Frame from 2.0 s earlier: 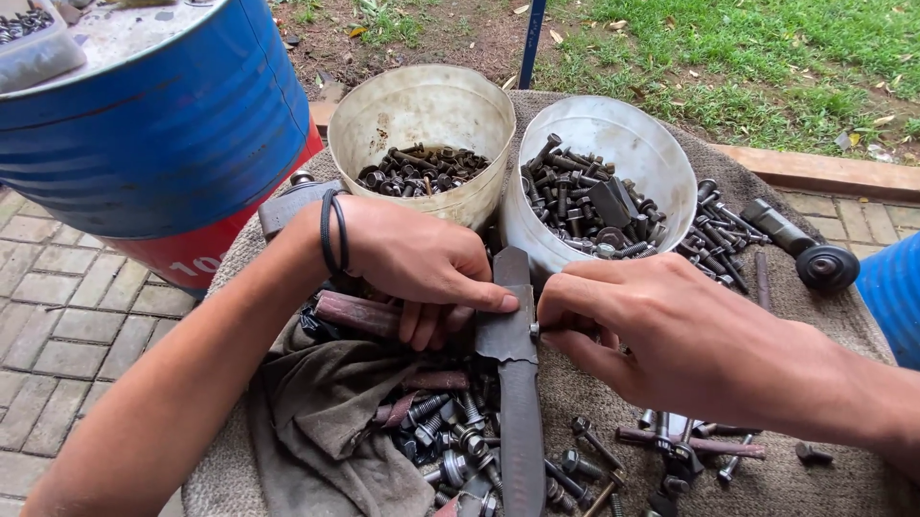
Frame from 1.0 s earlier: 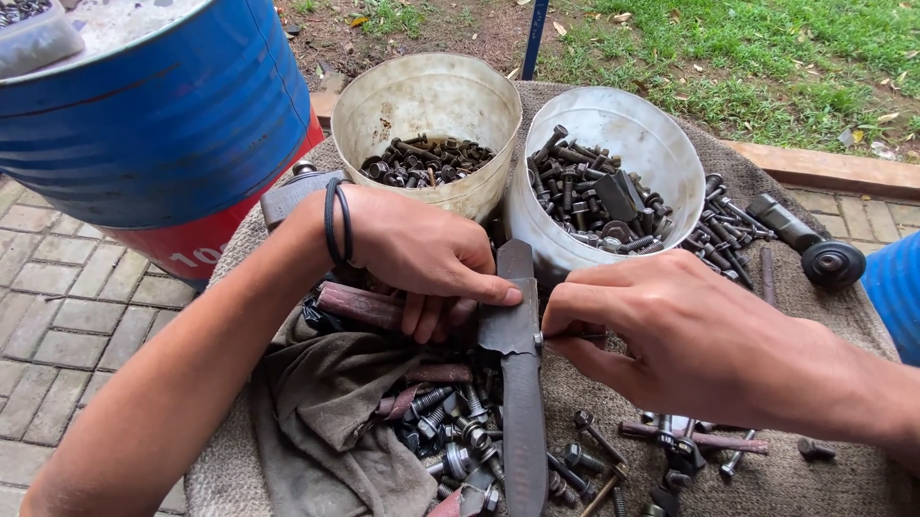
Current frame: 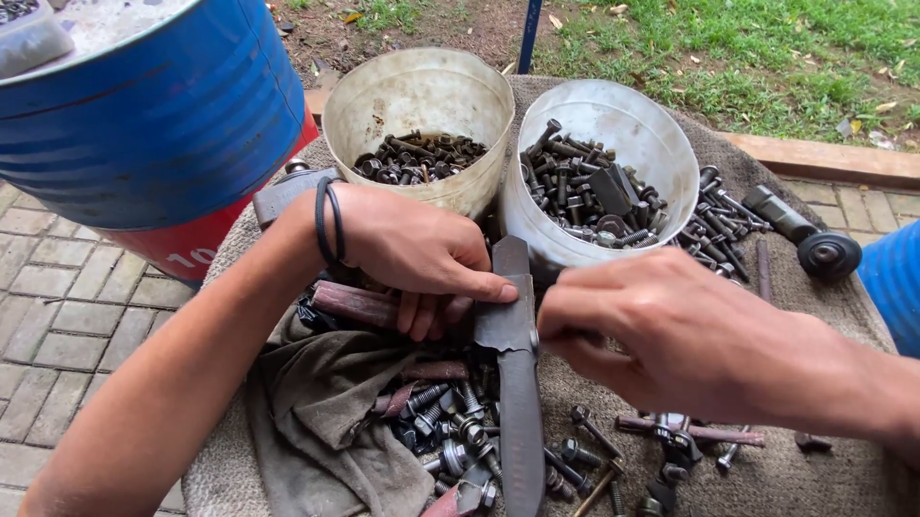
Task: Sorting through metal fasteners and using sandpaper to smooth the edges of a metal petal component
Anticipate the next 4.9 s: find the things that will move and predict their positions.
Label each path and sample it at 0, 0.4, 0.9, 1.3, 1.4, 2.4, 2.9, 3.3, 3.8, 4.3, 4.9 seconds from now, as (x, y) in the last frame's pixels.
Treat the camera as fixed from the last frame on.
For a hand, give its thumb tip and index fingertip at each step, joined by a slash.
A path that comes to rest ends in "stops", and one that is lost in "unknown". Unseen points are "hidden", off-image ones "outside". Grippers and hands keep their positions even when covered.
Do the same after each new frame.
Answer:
small silver bolt: (539, 337) (537, 323) (539, 335) (536, 329) (541, 342) (536, 333) (537, 318) (536, 333) (536, 335) (535, 333) (534, 307)
right hand: (552, 343)/(563, 347) (545, 327)/(555, 329) (543, 339)/(552, 338) (541, 327)/(547, 331) (547, 345)/(555, 346) (541, 333)/(546, 335) (543, 328)/(547, 325) (546, 337)/(548, 337) (543, 339)/(549, 338) (545, 337)/(550, 338) (539, 316)/(550, 311)

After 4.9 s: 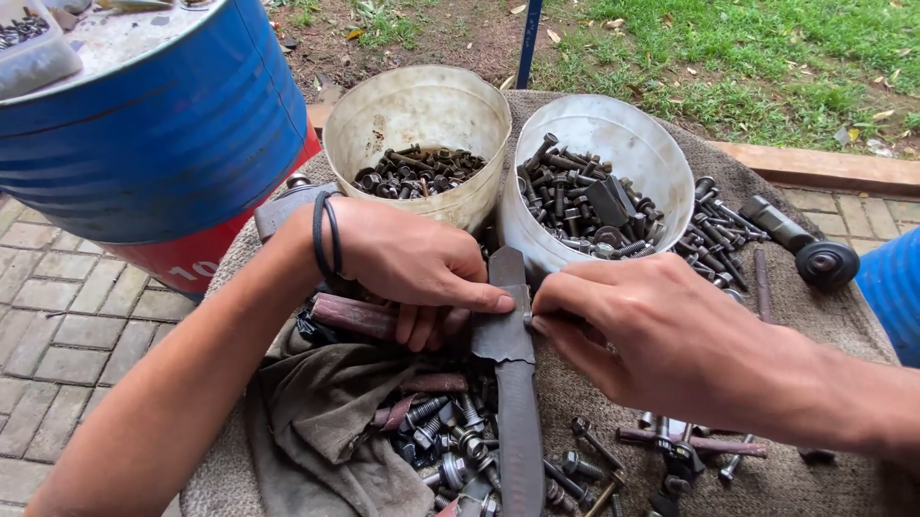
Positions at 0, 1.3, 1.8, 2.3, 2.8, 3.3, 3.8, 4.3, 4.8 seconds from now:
small silver bolt: (535, 319) (538, 332) (534, 330) (534, 333) (532, 333) (535, 340) (535, 352) stops
right hand: (540, 327)/(551, 323) (547, 332)/(528, 323) (540, 334)/(543, 338) (535, 338)/(551, 345) (536, 334)/(560, 342) (554, 336)/(547, 346) (544, 343)/(557, 357) (545, 363)/(536, 364) (536, 355)/(580, 365)

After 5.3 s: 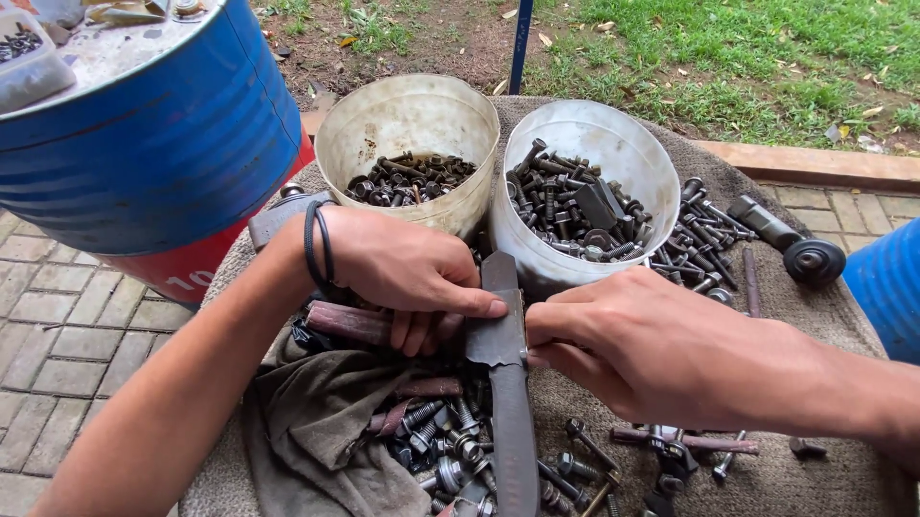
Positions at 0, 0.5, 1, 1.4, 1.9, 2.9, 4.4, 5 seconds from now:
small silver bolt: (528, 353) (522, 338) (521, 330) (521, 323) (518, 304) (515, 347) (518, 306) (519, 296)
right hand: (528, 352)/(571, 360) (525, 340)/(513, 339) (512, 345)/(521, 338) (510, 336)/(533, 336) (516, 317)/(527, 317) (504, 362)/(521, 357) (514, 317)/(538, 319) (521, 311)/(543, 311)

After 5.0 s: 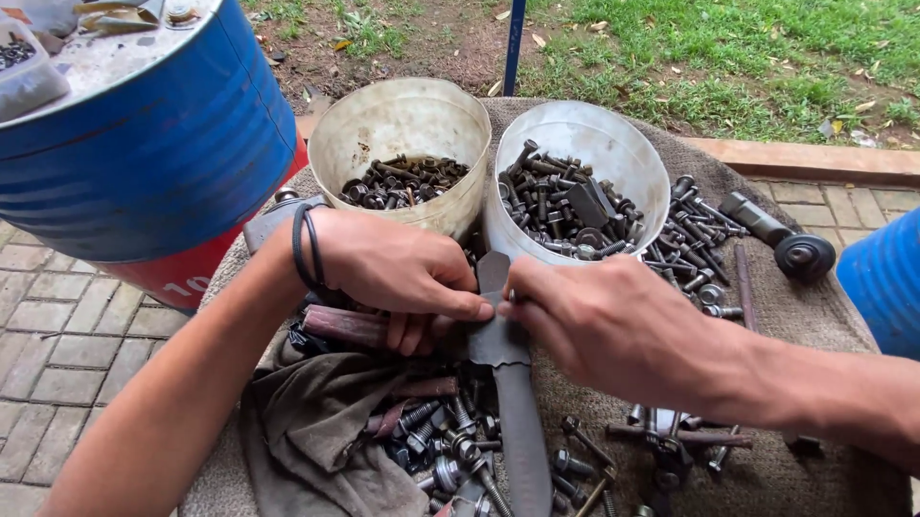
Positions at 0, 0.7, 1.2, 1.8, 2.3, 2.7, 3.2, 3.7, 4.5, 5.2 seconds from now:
small silver bolt: (512, 296) (502, 355) (498, 343) (510, 349) (521, 354) hidden hidden hidden hidden hidden
right hand: (514, 310)/(535, 310) (501, 365)/(506, 362) (499, 353)/(516, 349) (503, 362)/(472, 327) (527, 369)/(561, 364) (582, 336)/(628, 344) (679, 293)/(672, 308) (659, 300)/(677, 326) (643, 340)/(657, 354) (598, 388)/(621, 368)

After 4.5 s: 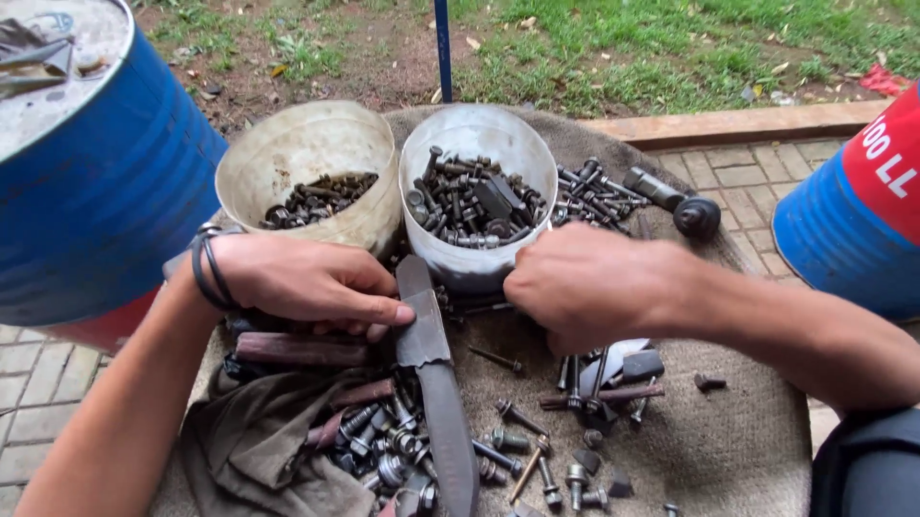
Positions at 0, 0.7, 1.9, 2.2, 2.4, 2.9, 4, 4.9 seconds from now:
long dark bolt: hidden hidden (451, 323) (443, 337) (391, 346) (429, 307) (418, 333) (411, 354)
right hand: (558, 313)/(571, 324) (515, 364)/(530, 341) (440, 342)/(424, 326) (435, 343)/(416, 337) (423, 347)/(416, 338) (421, 327)/(418, 318) (412, 354)/(425, 343) (408, 367)/(417, 360)

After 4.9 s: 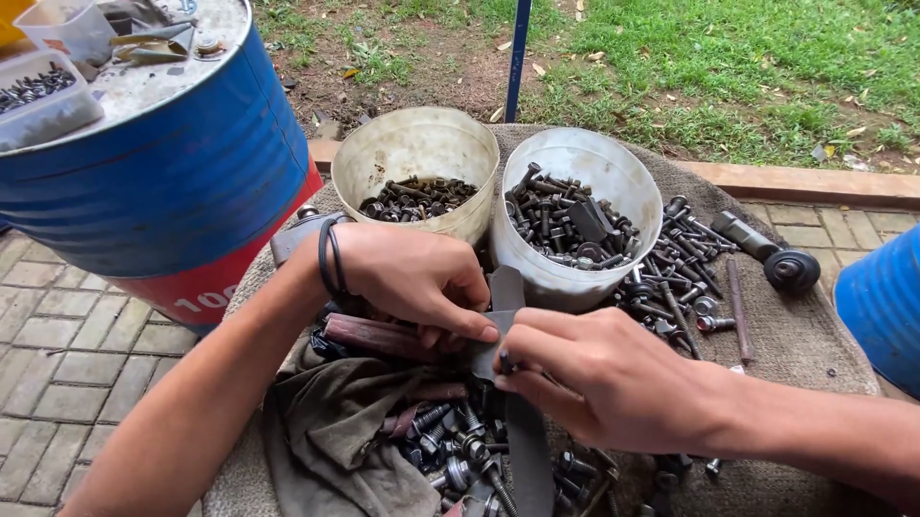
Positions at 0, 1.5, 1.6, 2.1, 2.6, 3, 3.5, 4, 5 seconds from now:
long dark bolt: (507, 363) (516, 363) (517, 356) (518, 340) (527, 342) (567, 335) (565, 341) (568, 374) (570, 365)
right hand: (504, 376)/(511, 371) (502, 378)/(539, 379) (503, 373)/(535, 371) (506, 358)/(546, 360) (512, 372)/(525, 371) (533, 347)/(530, 335) (538, 354)/(538, 341) (535, 387)/(541, 380) (539, 376)/(541, 373)

